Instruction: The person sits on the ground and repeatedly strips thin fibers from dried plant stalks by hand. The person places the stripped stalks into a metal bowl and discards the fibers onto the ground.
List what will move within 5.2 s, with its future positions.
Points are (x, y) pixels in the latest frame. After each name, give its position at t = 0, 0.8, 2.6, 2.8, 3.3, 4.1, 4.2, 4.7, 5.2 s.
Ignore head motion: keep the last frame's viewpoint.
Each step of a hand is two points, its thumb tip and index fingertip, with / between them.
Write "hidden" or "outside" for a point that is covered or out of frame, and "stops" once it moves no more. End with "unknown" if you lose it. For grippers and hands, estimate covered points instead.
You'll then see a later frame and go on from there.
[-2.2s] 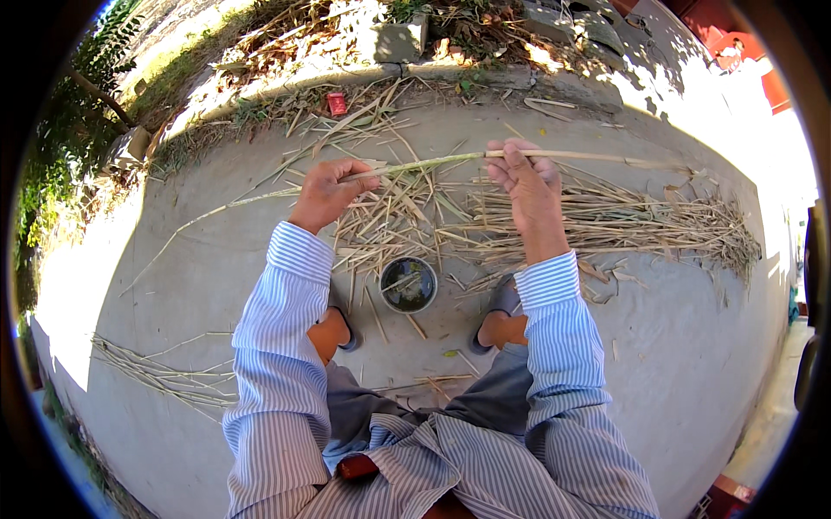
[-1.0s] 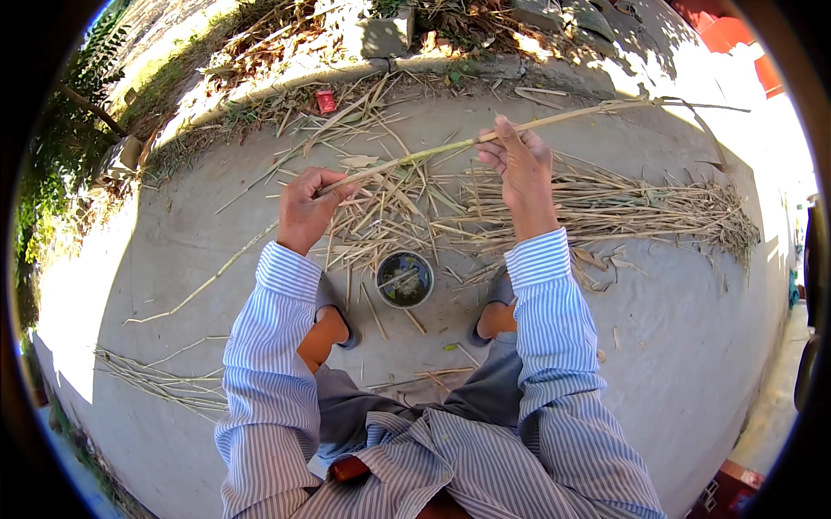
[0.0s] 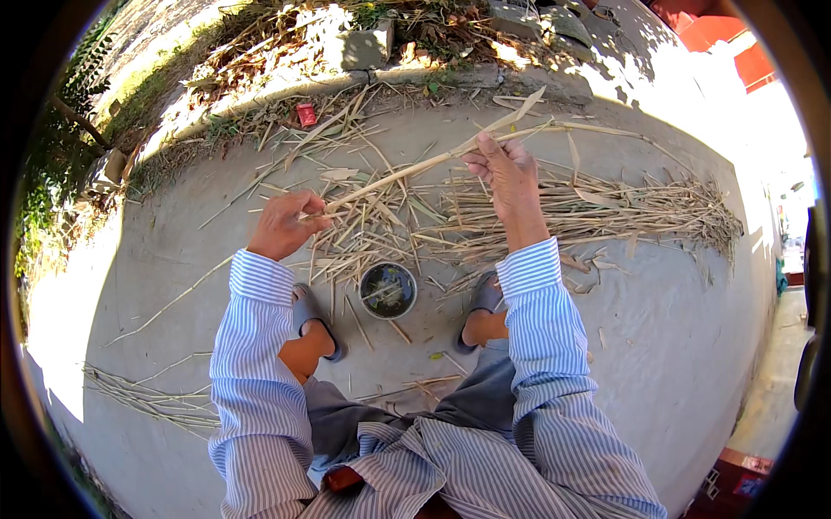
long dried plant stalk: (390, 179) (377, 182) (384, 175) (381, 178) (380, 179) (369, 197) (368, 190) (366, 175) (361, 177)
left hand: (329, 218)/(318, 210) (265, 173)/(257, 174) (339, 202)/(331, 196) (356, 203)/(347, 194) (360, 194)/(351, 187) (253, 166)/(244, 169) (259, 178)/(245, 176) (335, 193)/(333, 193) (300, 161)/(290, 159)
right hand: (483, 134)/(479, 140) (472, 137)/(469, 152) (459, 147)/(452, 143) (459, 142)/(451, 143) (445, 144)/(443, 152) (458, 146)/(458, 152) (458, 143)/(457, 148) (471, 133)/(467, 136) (469, 141)/(459, 141)

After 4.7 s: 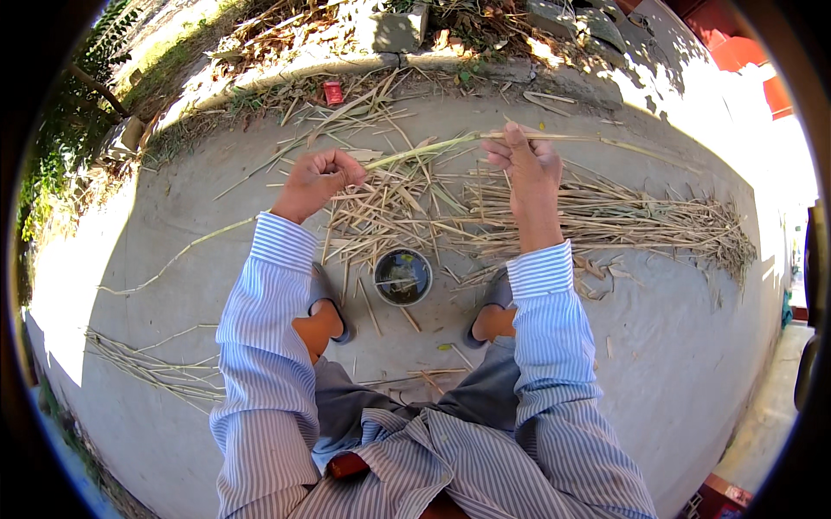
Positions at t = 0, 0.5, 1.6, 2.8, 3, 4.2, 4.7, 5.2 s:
long dried plant stalk: (396, 157) (391, 159) (367, 142) (301, 199) (275, 242) (239, 297) (273, 246) (263, 182)
left hand: (362, 173)/(360, 173) (329, 137)/(318, 135) (340, 129)/(338, 134) (403, 174)/(385, 168) (400, 195)/(388, 192) (355, 142)/(355, 144) (386, 196)/(372, 196) (356, 153)/(345, 153)
right hand: (508, 126)/(502, 128) (505, 134)/(494, 133) (513, 138)/(502, 141) (463, 137)/(453, 143) (479, 136)/(471, 141) (436, 158)/(429, 165) (457, 139)/(449, 148) (447, 142)/(438, 141)

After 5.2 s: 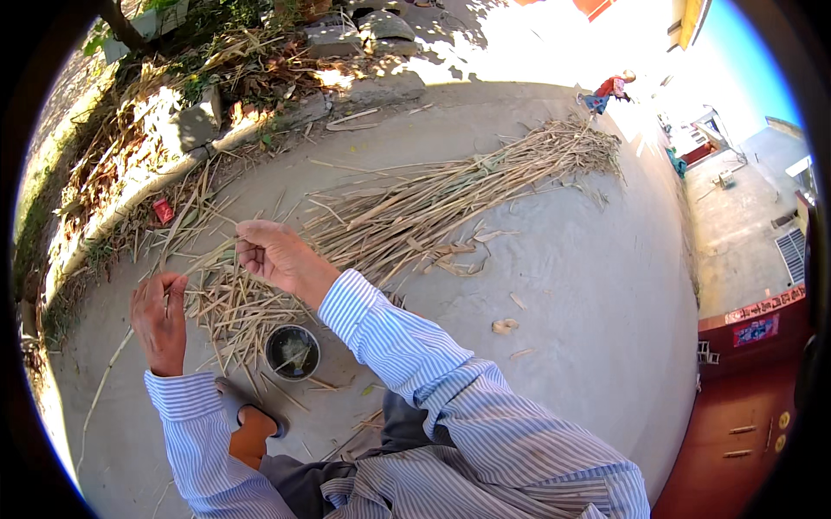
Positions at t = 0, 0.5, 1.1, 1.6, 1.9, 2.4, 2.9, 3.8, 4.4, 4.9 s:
long dried plant stalk: (130, 335) (170, 273) (145, 375) (153, 482) (153, 487) hidden hidden hidden hidden hidden
long dried plant stalk: hidden hidden hidden hidden hidden hidden hidden (402, 217) (374, 183) (286, 220)
left hand: (178, 279)/(171, 282) (154, 274)/(150, 274) (198, 309)/(190, 312) (177, 447)/(171, 452) outside (179, 453)/(170, 447) (275, 352)/(268, 341) (298, 354)/(300, 342) (276, 248)/(264, 238) (183, 299)/(174, 297)
right hand: (244, 228)/(239, 230) (246, 229)/(240, 238) (258, 222)/(254, 231) (261, 229)/(263, 222) (292, 210)/(289, 206) (402, 313)/(401, 322) (405, 256)/(402, 254) (395, 217)/(396, 221) (364, 186)/(361, 186) (335, 184)/(331, 185)

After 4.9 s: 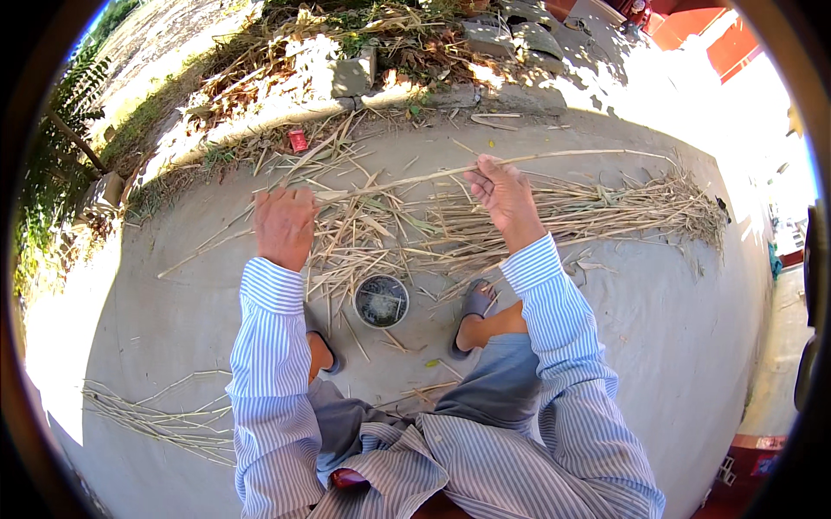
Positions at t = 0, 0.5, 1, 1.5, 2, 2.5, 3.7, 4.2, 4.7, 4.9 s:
long dried plant stalk: (435, 175) (409, 186) (406, 183) (422, 164) (407, 182) (414, 191) (396, 177) (415, 171) (405, 178) (407, 182)
left hand: (319, 206)/(311, 202) (339, 190)/(330, 186) (319, 168)/(311, 171) (291, 194)/(281, 197) (348, 203)/(343, 205) (369, 216)/(369, 220) (306, 169)/(307, 177) (341, 205)/(331, 201) (370, 199)/(363, 190) (340, 183)/(335, 181)
right hand: (487, 158)/(482, 159) (456, 162)/(451, 169) (440, 161)/(438, 173) (495, 145)/(489, 152) (455, 160)/(448, 162) (458, 165)/(451, 161) (477, 147)/(471, 145) (452, 153)/(447, 154) (465, 145)/(460, 150) (464, 145)/(460, 152)

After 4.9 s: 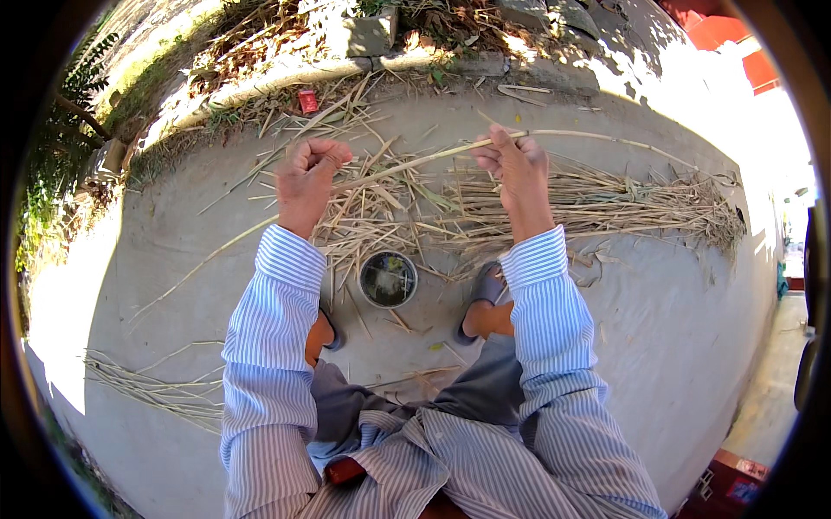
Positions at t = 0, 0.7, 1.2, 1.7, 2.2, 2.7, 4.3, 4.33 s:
long dried plant stalk: (428, 158) (417, 157) (419, 154) (413, 149) (403, 149) (410, 147) (399, 130) (397, 130)
left hand: (351, 156)/(345, 153) (340, 139)/(331, 137) (377, 153)/(373, 154) (357, 173)/(346, 167) (376, 166)/(367, 153) (365, 160)/(359, 148) (288, 164)/(277, 160) (280, 167)/(270, 163)
right hand: (499, 124)/(492, 130) (497, 128)/(493, 142) (473, 125)/(471, 137) (452, 131)/(446, 137) (447, 130)/(443, 135) (436, 128)/(433, 147) (493, 117)/(480, 126) (497, 116)/(484, 125)

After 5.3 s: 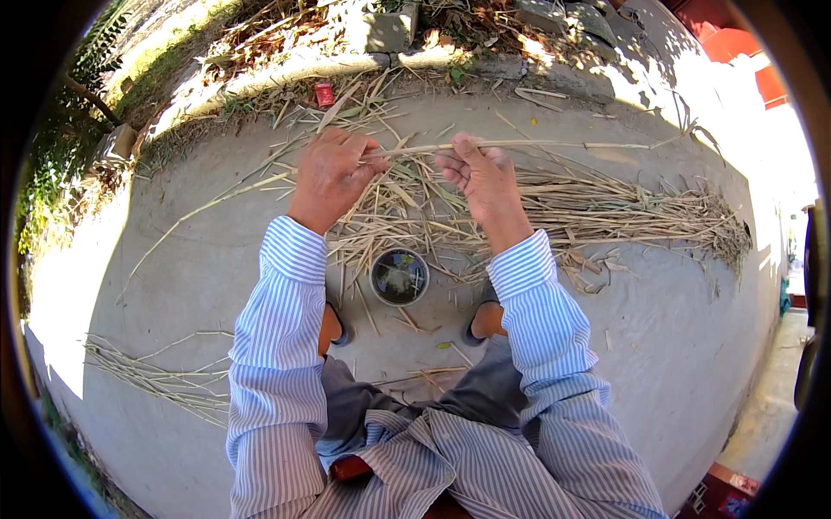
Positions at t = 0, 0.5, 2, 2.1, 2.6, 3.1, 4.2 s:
left hand: (382, 161)/(375, 148) (344, 137)/(330, 125) (323, 130)/(305, 127) (359, 140)/(341, 130) (401, 163)/(396, 152) (391, 156)/(386, 152) (320, 166)/(307, 165)
right hand: (457, 137)/(448, 143) (459, 138)/(453, 145) (484, 135)/(477, 139) (471, 134)/(463, 138) (439, 142)/(437, 140) (469, 127)/(463, 132) (484, 123)/(482, 139)

